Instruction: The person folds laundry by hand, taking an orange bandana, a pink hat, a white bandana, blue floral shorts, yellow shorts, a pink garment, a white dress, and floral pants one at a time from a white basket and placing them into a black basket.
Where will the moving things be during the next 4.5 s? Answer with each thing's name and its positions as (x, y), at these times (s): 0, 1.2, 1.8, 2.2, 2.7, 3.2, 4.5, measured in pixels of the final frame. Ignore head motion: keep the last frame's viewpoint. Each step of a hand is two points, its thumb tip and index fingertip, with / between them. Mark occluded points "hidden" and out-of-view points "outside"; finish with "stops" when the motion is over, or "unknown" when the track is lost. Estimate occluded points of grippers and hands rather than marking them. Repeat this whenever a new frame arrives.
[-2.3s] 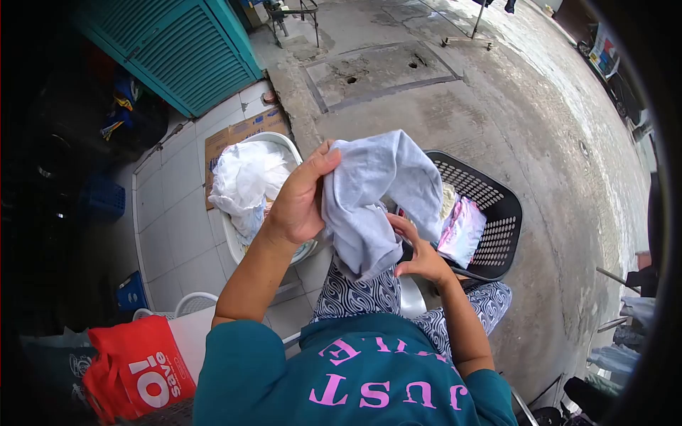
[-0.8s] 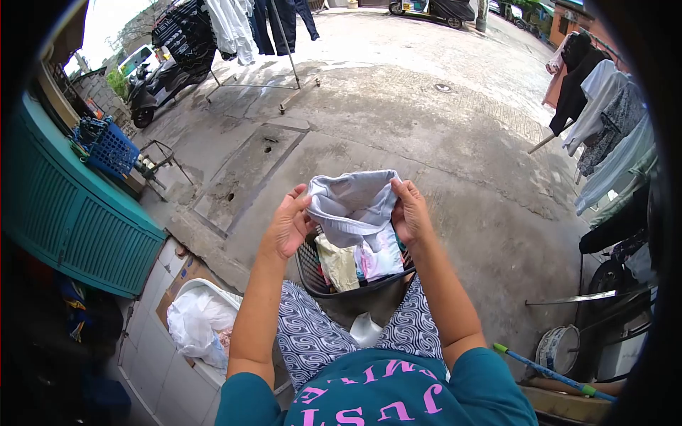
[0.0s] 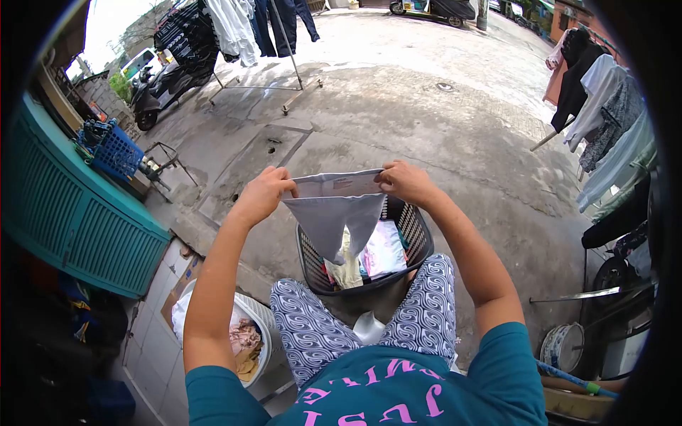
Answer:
light grey small pants: (338, 211) (342, 220) (341, 200) (351, 213) (372, 187) (378, 168) (335, 254)
left hand: (278, 193)/(293, 191) (288, 208)/(280, 196) (322, 179)/(294, 151) (320, 233)/(293, 216) (326, 233)/(334, 213) (372, 279)/(360, 239) (272, 261)/(260, 256)
right hand: (384, 190)/(379, 184) (380, 185)/(380, 180) (335, 173)/(316, 154) (327, 199)/(321, 161) (337, 213)/(303, 177) (329, 122)/(323, 86) (367, 215)/(368, 209)

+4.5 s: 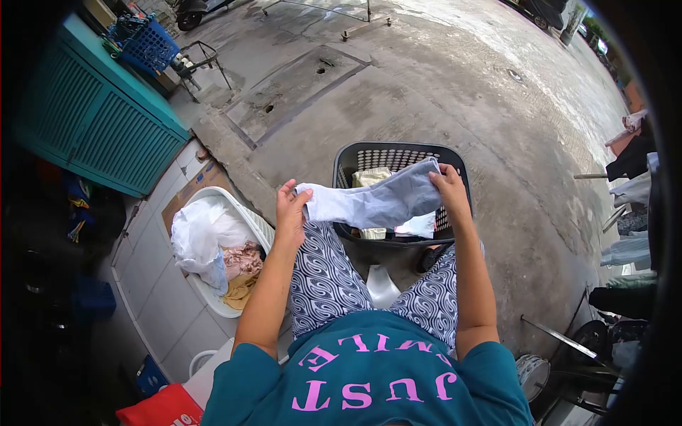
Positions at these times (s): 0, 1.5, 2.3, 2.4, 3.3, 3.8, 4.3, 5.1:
light grey small pants: (375, 200) (404, 203) stops
white dress with tulle skirt: (205, 232) (205, 232) (174, 205) (171, 195) (299, 169) (332, 265) (331, 262) (316, 275)
left hand: (310, 191)/(296, 180) (224, 257)/(214, 255) (133, 173)/(132, 160) (100, 172)/(99, 148) (146, 246)/(154, 221) (254, 296)/(258, 295) (304, 340)/(301, 315) (243, 250)/(249, 237)
right hand: (430, 173)/(431, 167) (393, 248)/(393, 240) (313, 214)/(312, 190) (283, 228)/(286, 187) (418, 206)/(415, 187) (398, 233)/(396, 240) (361, 306)/(357, 290) (362, 194)/(358, 193)

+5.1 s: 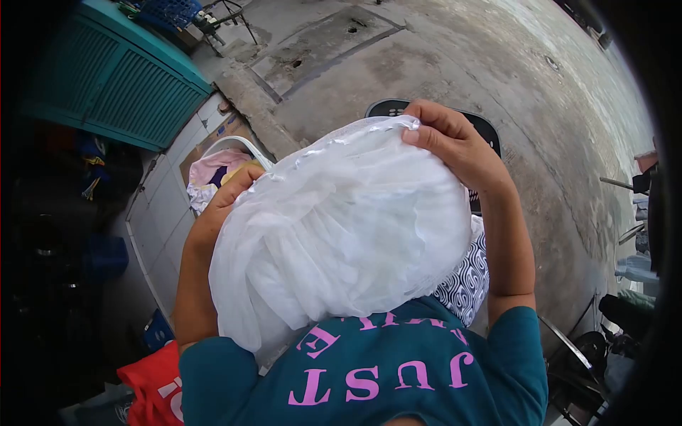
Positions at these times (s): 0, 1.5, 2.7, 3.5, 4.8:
white dress with tulle skirt: (341, 229) (354, 215) (445, 134) (420, 172) (504, 185)
left hand: (261, 194)/(269, 180) (346, 246)/(348, 233) (449, 200)/(454, 186) (392, 206)/(395, 201) (461, 110)/(451, 83)
right hand: (406, 138)/(399, 138) (367, 240)/(363, 237) (414, 190)/(399, 165) (425, 203)/(422, 174) (536, 119)/(530, 103)

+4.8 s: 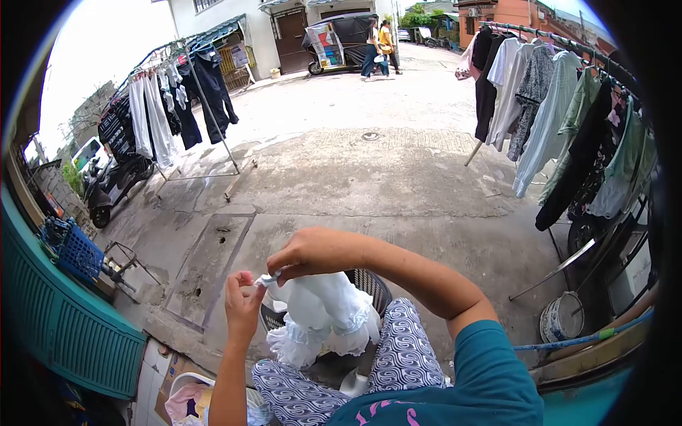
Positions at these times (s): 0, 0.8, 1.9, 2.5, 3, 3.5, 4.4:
white dress with tulle skirt: (322, 314) (341, 331) (318, 331) (320, 272) (293, 277) (276, 273) (324, 332)
left hand: (275, 294)/(264, 281) (308, 327)/(304, 316) (309, 335)/(294, 294) (260, 298)/(274, 293) (202, 248)/(199, 234) (177, 275)/(176, 272) (259, 310)/(259, 301)
right hand: (283, 285)/(279, 277) (295, 326)/(290, 319) (333, 294)/(322, 300) (312, 218)/(312, 216) (327, 203)/(324, 193) (334, 217)/(330, 210) (341, 285)/(336, 272)

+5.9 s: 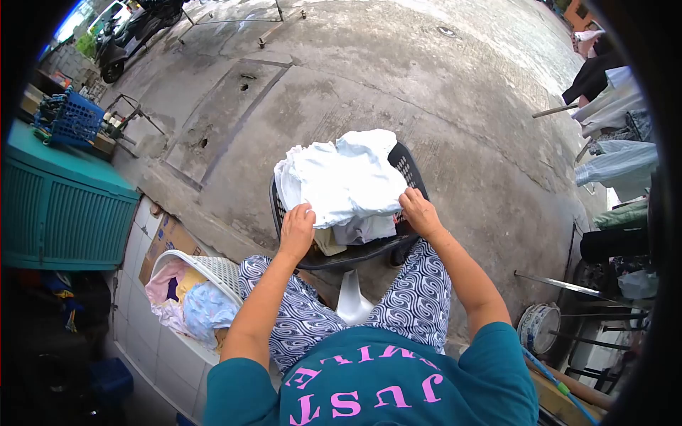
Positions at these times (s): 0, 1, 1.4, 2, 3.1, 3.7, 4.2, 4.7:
white dress with tulle skirt: (341, 179) (346, 220) stops
light blue patterned pants: (209, 310) (209, 310) (207, 312) (260, 342) (250, 265) (156, 169) (220, 169) (286, 160)
left hand: (311, 227)/(312, 219) (250, 283)/(232, 276) (238, 304)/(238, 309) (342, 350)/(339, 349) (201, 256)/(216, 233) (106, 83)/(145, 42) (102, 155)/(89, 89) (302, 239)/(295, 201)
right hand: (405, 210)/(404, 202) (382, 259)/(380, 247) (365, 233)/(360, 225) (279, 270)/(281, 273) (264, 215)/(267, 205) (127, 113)/(100, 73) (120, 111)/(120, 47) unknown

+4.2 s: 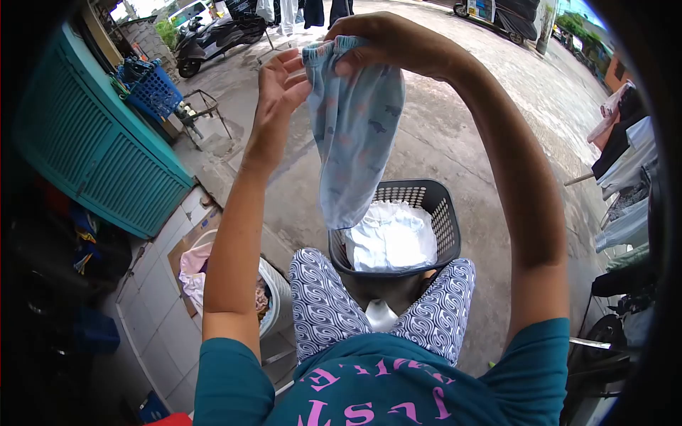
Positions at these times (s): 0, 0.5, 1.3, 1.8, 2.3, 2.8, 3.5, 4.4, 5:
light blue patterned pants: (354, 128) (405, 122) (442, 138) (453, 126) (470, 136) (439, 131) (400, 224) (412, 235) (412, 235)
left hand: (306, 84)/(292, 51) (375, 203)/(378, 174) (368, 219)/(378, 208) (381, 240)/(385, 219) (365, 214)/(364, 211) (374, 212)/(372, 205) (381, 263)/(395, 262) (342, 249)/(351, 244) (309, 263)/(310, 254)
right hand: (337, 71)/(328, 43) (394, 56)/(367, 30) (483, 31)/(454, 12) (482, 32)/outside (522, 38)/outside (416, 7)/outside (401, 170)/(401, 155) (429, 209)/(422, 199) (401, 278)/(403, 270)

